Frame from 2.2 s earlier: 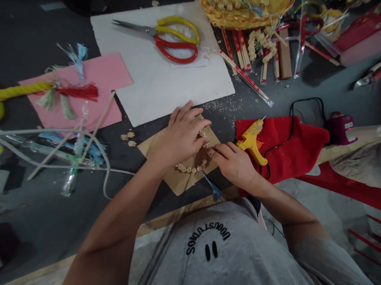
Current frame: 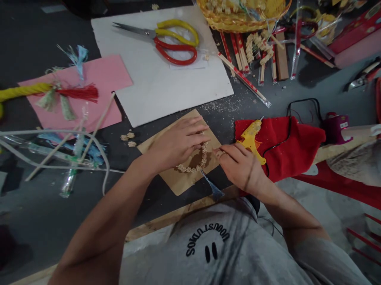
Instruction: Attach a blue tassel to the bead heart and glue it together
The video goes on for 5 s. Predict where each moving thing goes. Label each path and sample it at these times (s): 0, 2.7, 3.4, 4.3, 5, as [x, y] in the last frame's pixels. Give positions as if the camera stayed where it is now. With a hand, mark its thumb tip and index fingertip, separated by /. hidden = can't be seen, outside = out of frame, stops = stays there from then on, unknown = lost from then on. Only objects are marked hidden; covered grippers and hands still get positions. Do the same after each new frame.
yellow hot glue gun: [250, 138] [236, 153] [242, 135] [244, 121] [244, 121]
right hand: [222, 158]/[215, 153] [238, 163]/[233, 160] [244, 152]/[244, 132] [204, 144]/[206, 147] [203, 146]/[207, 148]

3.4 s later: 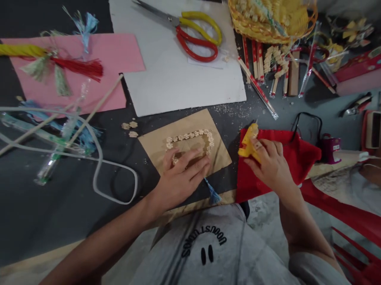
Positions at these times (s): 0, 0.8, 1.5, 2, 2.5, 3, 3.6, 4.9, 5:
right hand: [247, 160]/[252, 140] [211, 146]/[213, 149] [210, 148]/[213, 151] [212, 148]/[212, 150] [221, 141]/[219, 142] [216, 146]/[217, 150] [212, 157]/[218, 129] [201, 163]/[209, 133] [206, 162]/[210, 134]

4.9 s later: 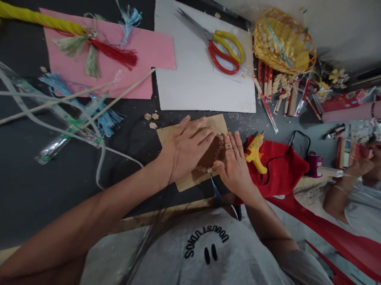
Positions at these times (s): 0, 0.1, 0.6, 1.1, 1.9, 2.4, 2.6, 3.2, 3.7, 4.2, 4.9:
brown paper square: [196, 154] [196, 154] [200, 149] [198, 146] [200, 150] [200, 151] [200, 152] [198, 150] [192, 155] stops
bead heart with blue tassel: [208, 154] [208, 154] [207, 150] [202, 144] [202, 149] [202, 150] [203, 151] [200, 149] [194, 150] [195, 154] [195, 154]
left hand: [203, 145]/[216, 138] [202, 145]/[216, 138] [202, 162]/[205, 150] [217, 168]/[218, 157] [188, 193]/[193, 179] [187, 194]/[188, 179] [186, 195]/[189, 181] [193, 199]/[193, 185] [196, 204]/[201, 191] [209, 205]/[213, 193] [176, 202]/[180, 188]
right hand: [215, 162]/[225, 135] [219, 161]/[227, 136] [226, 173]/[224, 157] [223, 170]/[215, 157] [232, 178]/[222, 166] [229, 181]/[220, 170] [229, 182]/[219, 170] [230, 174]/[222, 160] [228, 164]/[221, 152] [227, 154]/[221, 145] [232, 174]/[232, 174]

